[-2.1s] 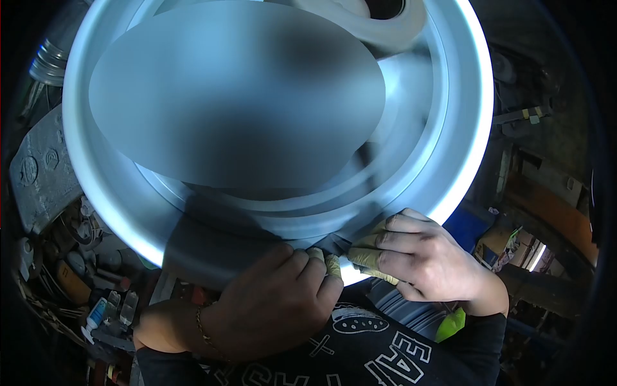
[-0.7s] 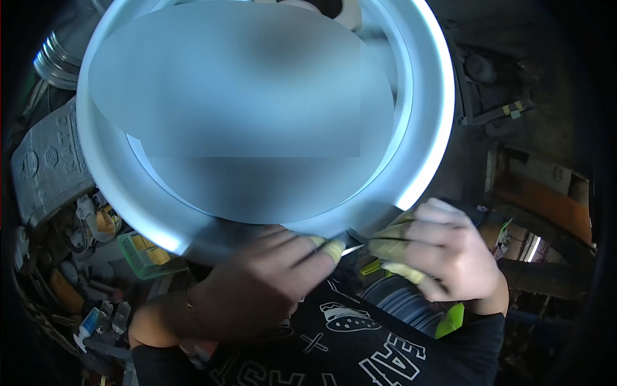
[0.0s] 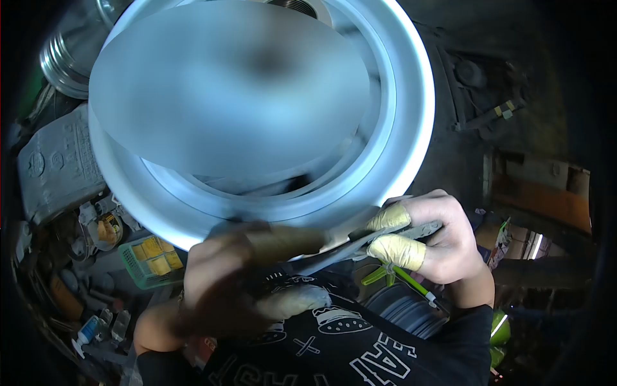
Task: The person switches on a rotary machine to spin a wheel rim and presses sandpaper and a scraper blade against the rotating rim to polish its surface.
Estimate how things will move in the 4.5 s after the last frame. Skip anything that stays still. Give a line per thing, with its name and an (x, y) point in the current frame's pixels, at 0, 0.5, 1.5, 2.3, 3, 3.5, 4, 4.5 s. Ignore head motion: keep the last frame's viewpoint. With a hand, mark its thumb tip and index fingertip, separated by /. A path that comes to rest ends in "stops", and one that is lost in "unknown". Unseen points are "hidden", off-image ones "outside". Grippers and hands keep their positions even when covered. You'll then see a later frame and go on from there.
gray sandpaper piece: (337, 236) (309, 231) (310, 225) (305, 221) (299, 220) stops
thin metal scraper blade: (364, 243) (328, 236) (324, 222) (319, 220) (313, 218) stops
left hand: (308, 271)/(306, 234) (296, 272)/(306, 254) (297, 271)/(295, 259) (288, 266)/(297, 244) (285, 263)/(293, 244) (286, 261)/(289, 244) (285, 263)/(289, 249) (291, 255)/(290, 242)
right hand: (371, 255)/(363, 239) (373, 272)/(355, 245) (373, 252)/(346, 232) (370, 246)/(342, 226) (364, 244)/(341, 227) (360, 239)/(336, 223) (355, 238)/(338, 225) (363, 240)/(336, 221)

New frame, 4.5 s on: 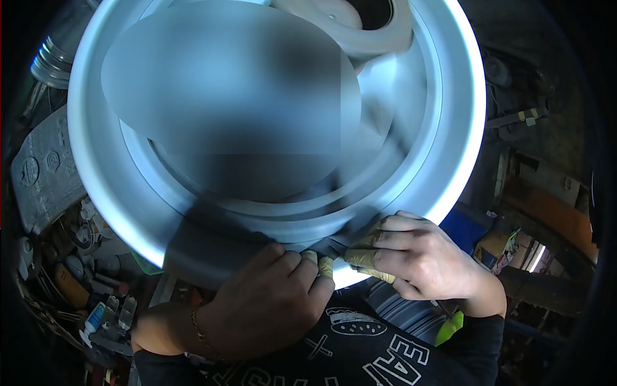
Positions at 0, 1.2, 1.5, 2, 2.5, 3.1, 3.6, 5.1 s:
gray sandpaper piece: (325, 248) (340, 255) (333, 251) (326, 248) (326, 248) (341, 255) (371, 276) (337, 266)
thin metal scraper blade: (339, 246) (356, 254) (349, 249) (339, 246) (340, 245) (356, 252) (384, 275) (353, 267)
left hand: (313, 292)/(312, 275) (318, 301)/(326, 279) (315, 296)/(320, 275) (308, 297)/(312, 281) (311, 294)/(315, 275) (319, 299)/(328, 276) (315, 301)/(337, 287) (310, 306)/(318, 295)
right hand: (388, 276)/(364, 257) (404, 291)/(379, 269) (397, 285)/(371, 263) (387, 278)/(365, 261) (386, 275)/(367, 260) (401, 288)/(379, 267) (424, 304)/(410, 283) (397, 306)/(379, 285)

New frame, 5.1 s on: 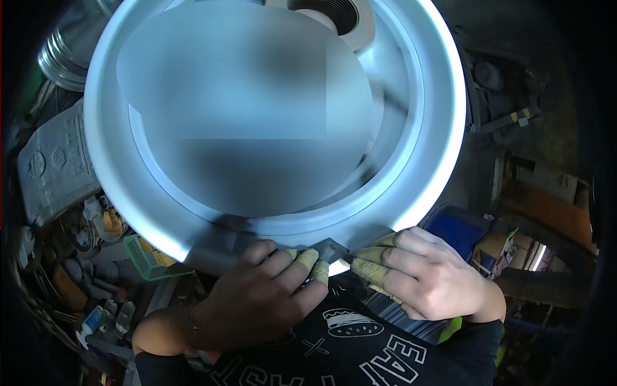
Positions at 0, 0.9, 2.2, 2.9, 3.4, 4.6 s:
gray sandpaper piece: (329, 251) (323, 244) (316, 237) (317, 237) (325, 239) (343, 247)
thin metal scraper blade: (343, 252) (339, 244) (330, 238) (331, 237) (340, 240) (358, 245)
left hand: (303, 292)/(312, 281) (306, 284)/(310, 270) (299, 284)/(306, 269) (301, 281)/(307, 266) (308, 281)/(312, 267) (323, 284)/(322, 275)
right hand: (389, 290)/(369, 267) (385, 279)/(360, 253) (384, 269)/(355, 242) (384, 269)/(359, 243) (395, 278)/(364, 246) (405, 293)/(383, 261)

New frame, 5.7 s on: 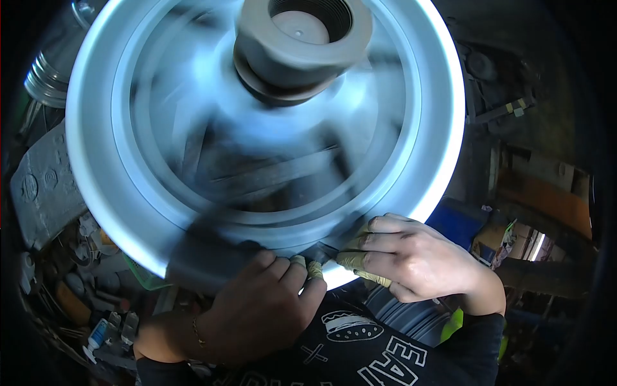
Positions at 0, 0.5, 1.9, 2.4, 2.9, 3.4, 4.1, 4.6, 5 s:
gray sandpaper piece: (316, 254) (315, 252) (367, 336) (345, 343) (349, 338) (333, 280) (322, 266) (322, 262) (318, 260)
thin metal scraper blade: (330, 250) (329, 249) (334, 276) (343, 268) stops
left hand: (300, 298)/(302, 285) (306, 294)/(305, 280) (327, 341)/(347, 320) (320, 352)/(342, 335) (320, 349)/(330, 338) (300, 289)/(315, 280) (295, 278)/(298, 270) (300, 271)/(299, 261) (301, 267)/(299, 257)
right hand: (386, 283)/(354, 258) (388, 279)/(368, 265) (346, 279)/(349, 274) (369, 336)/(368, 314) (366, 334)/(374, 326) (350, 285)/(349, 280) (339, 279)/(331, 263) (340, 275)/(340, 265) (335, 280)/(333, 266)

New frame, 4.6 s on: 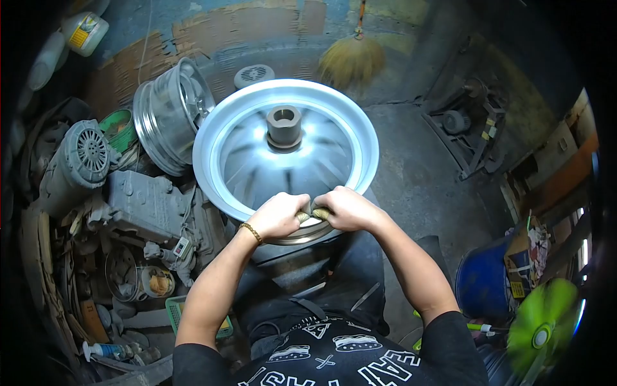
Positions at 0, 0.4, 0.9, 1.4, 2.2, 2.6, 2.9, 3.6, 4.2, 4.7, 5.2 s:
gray sandpaper piece: (310, 207) (309, 206) (307, 206) (307, 206) (311, 205) (312, 205) (311, 206) (316, 207) (325, 214) (333, 217) hidden
right hand: (322, 214)/(323, 212) (320, 216)/(320, 214) (317, 215)/(317, 213) (317, 216)/(316, 214) (325, 215)/(322, 210) (327, 215)/(324, 210) (326, 215)/(324, 210) (329, 218)/(330, 214) (335, 222)/(338, 219) (344, 223)/(340, 215) (350, 220)/(344, 211)

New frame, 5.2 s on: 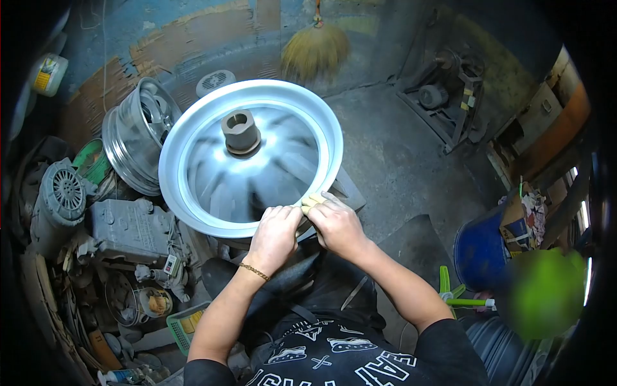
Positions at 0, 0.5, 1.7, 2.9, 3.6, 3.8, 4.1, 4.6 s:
left hand: (291, 227)/(297, 217) (298, 227)/(302, 220) (321, 219)/(323, 210) (267, 225)/(272, 217) (272, 219)/(272, 214) (268, 220)/(276, 212) (264, 217)/(270, 208) (260, 206)/(262, 198)
right hand: (317, 219)/(308, 210) (320, 218)/(312, 207) (330, 214)/(327, 201) (291, 224)/(289, 216) (295, 220)/(292, 213) (296, 219)/(294, 212) (291, 215)/(288, 208) (284, 210)/(280, 201)

